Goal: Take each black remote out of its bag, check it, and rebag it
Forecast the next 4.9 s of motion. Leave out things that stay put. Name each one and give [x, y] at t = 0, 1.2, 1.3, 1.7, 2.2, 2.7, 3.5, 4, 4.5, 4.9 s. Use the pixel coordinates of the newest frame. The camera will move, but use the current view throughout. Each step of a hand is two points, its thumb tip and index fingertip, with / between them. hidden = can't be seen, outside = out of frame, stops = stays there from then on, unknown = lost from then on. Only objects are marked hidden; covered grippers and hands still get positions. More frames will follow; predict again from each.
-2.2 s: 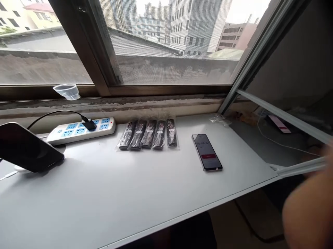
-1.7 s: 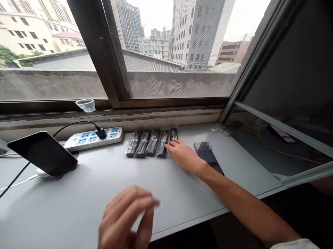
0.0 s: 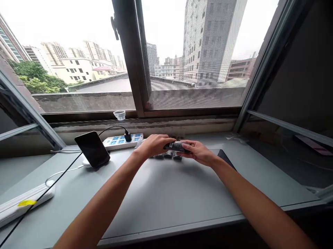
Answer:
black remote control: [177, 147] [196, 159] [190, 165] [177, 162] [173, 157] [171, 156] [158, 150] [159, 151] [159, 150] [171, 156]
clear plastic bag: [172, 146] [153, 159] [150, 159] stops
black battery cover: hidden hidden hidden hidden hidden hidden [176, 145] [176, 148] [176, 150] [175, 154]
left hand: [169, 148]/[176, 141] [162, 166]/[164, 147] [168, 165]/[170, 144] [162, 156]/[163, 150] [168, 164]/[173, 152] [165, 161]/[171, 151] [152, 154]/[156, 145] [153, 155]/[157, 146] [153, 155]/[158, 146] [165, 160]/[170, 151]
right hand: [182, 143]/[178, 142] [185, 137]/[190, 140] [179, 147]/[181, 146] [176, 156]/[175, 156] [176, 154]/[176, 151] [176, 154]/[177, 149] [183, 150]/[183, 149] [181, 153]/[179, 143] [181, 149]/[177, 147] [176, 149]/[177, 153]

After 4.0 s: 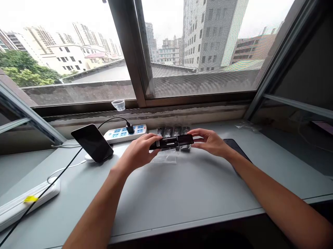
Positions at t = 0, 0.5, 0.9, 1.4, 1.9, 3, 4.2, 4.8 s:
black remote control: [164, 143] [164, 142] [178, 147] [187, 151] [189, 141] [191, 138] [190, 138] [182, 142]
black battery cover: [185, 140] [185, 142] [184, 147] hidden hidden hidden hidden hidden
left hand: [159, 148]/[163, 139] [160, 148]/[163, 138] [174, 154]/[179, 143] [180, 156]/[186, 144] [164, 161]/[169, 149] [175, 156]/[176, 141] [175, 153]/[175, 141] [180, 151]/[179, 139]
right hand: [192, 146]/[188, 134] [191, 141]/[186, 139] [186, 142]/[186, 145] [186, 149]/[181, 145] [188, 144]/[200, 122] [190, 137]/[201, 121] [189, 136]/[201, 123] [179, 150]/[185, 131]

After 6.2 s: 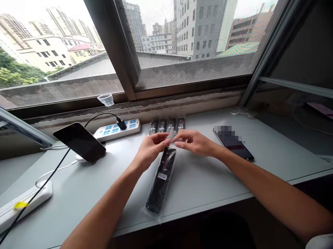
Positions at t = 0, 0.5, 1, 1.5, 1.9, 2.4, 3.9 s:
black remote control: [161, 180] [165, 175] [173, 171] [176, 167] [194, 137] [196, 140] [198, 120]
black remote control: [181, 125] [181, 125] [181, 125] [181, 125] [181, 125] [187, 126] [171, 135]
clear plastic bag: [161, 181] [165, 170] [173, 168] [176, 165] [194, 137] [196, 140] [198, 119]
clear plastic bag: [181, 125] [181, 125] [181, 125] [181, 125] [181, 125] [186, 126] [155, 137]
left hand: [174, 140]/[170, 136] [170, 134]/[166, 131] [168, 139]/[170, 139] [178, 143]/[174, 138] [180, 141]/[180, 135] [184, 139]/[181, 132] [164, 142]/[169, 126]
right hand: [176, 144]/[174, 142] [173, 141]/[170, 147] [179, 136]/[174, 136] [175, 145]/[174, 136] [195, 124]/[195, 125] [195, 153]/[190, 132] [179, 131]/[173, 132]

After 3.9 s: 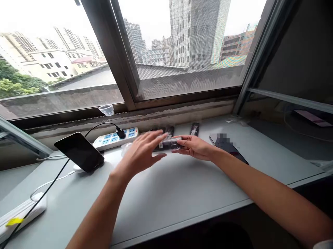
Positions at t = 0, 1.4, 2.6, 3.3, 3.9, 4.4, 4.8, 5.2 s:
black remote control: [168, 145] [188, 157] [168, 147] [155, 145] [167, 149] [172, 147] [181, 133] [182, 133]
clear plastic bag: [153, 146] hidden [155, 178] [155, 178] [155, 178] [155, 178] [152, 178] [147, 179]
black battery cover: hidden hidden hidden [177, 138] [176, 147] hidden hidden hidden
left hand: [162, 151]/[167, 135] [171, 159]/[170, 137] [163, 153]/[164, 142] [155, 150]/[155, 140] [166, 153]/[169, 142] [171, 152]/[173, 138] [163, 174]/[166, 158] [165, 158]/[169, 151]
right hand: [176, 140]/[171, 140] [176, 142]/[178, 140] [176, 147]/[176, 142] [181, 145]/[178, 137] [177, 142]/[176, 145] [179, 143]/[174, 142] [185, 141]/[182, 128] [185, 139]/[196, 110]

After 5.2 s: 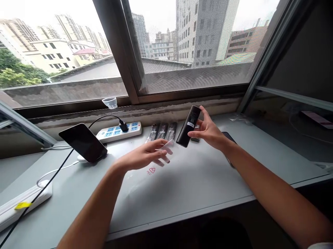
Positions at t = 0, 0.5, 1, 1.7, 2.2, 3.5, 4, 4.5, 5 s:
black remote control: [188, 127] [185, 128] [191, 125] [194, 125] [186, 130] [175, 166] [185, 144] [193, 127] [192, 134]
black remote control: [171, 133] [171, 133] [171, 133] [171, 133] [171, 133] [171, 133] [171, 133] [171, 133] [182, 133]
clear plastic bag: [151, 171] [157, 171] [158, 170] [158, 171] [164, 176] [174, 164] [183, 140] [192, 127] [191, 134]
clear plastic bag: [171, 133] [171, 133] [171, 133] [171, 133] [171, 133] [171, 133] [171, 133] [171, 133] [181, 133]
left hand: [169, 151]/[172, 145] [177, 142]/[177, 144] [177, 143]/[175, 141] [178, 147]/[176, 142] [179, 143]/[177, 144] [172, 137]/[169, 137] [188, 154]/[184, 132] [192, 134]/[194, 128] [175, 142]/[171, 137]
right hand: [189, 133]/[201, 106] [183, 134]/[196, 111] [192, 126]/[203, 104] [194, 128]/[202, 100] [185, 131]/[194, 112] [179, 146]/[172, 134] [186, 132]/[184, 130] [191, 127]/[188, 123] [187, 131]/[184, 129]

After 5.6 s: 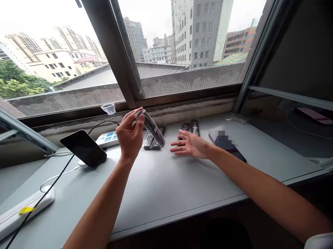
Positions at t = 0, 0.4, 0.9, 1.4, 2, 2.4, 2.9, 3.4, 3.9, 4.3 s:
black remote control: [153, 129] [163, 138] [164, 138] [172, 137] [173, 154] [168, 145] [167, 147] [155, 144] [154, 143] [165, 147]
clear plastic bag: [152, 127] [161, 134] [148, 132] [154, 148] [153, 162] stops
black battery cover: hidden hidden hidden hidden hidden hidden hidden [176, 135] [178, 138] [175, 145]
left hand: [145, 116]/[145, 111] [152, 114]/[153, 113] [127, 121]/[128, 112] [159, 151]/[163, 138] [170, 153]/[173, 139] [168, 152]/[170, 140] [167, 151]/[168, 141] [155, 148]/[156, 138] [155, 147]/[156, 138] [167, 152]/[169, 141]
right hand: [178, 131]/[176, 136] [167, 159]/[166, 154] [174, 141]/[171, 139] [181, 131]/[184, 128] [174, 149]/[169, 145] [174, 144]/[176, 142] [174, 146]/[175, 144] [180, 140]/[178, 139] [180, 138]/[177, 135] [176, 139]/[177, 142]

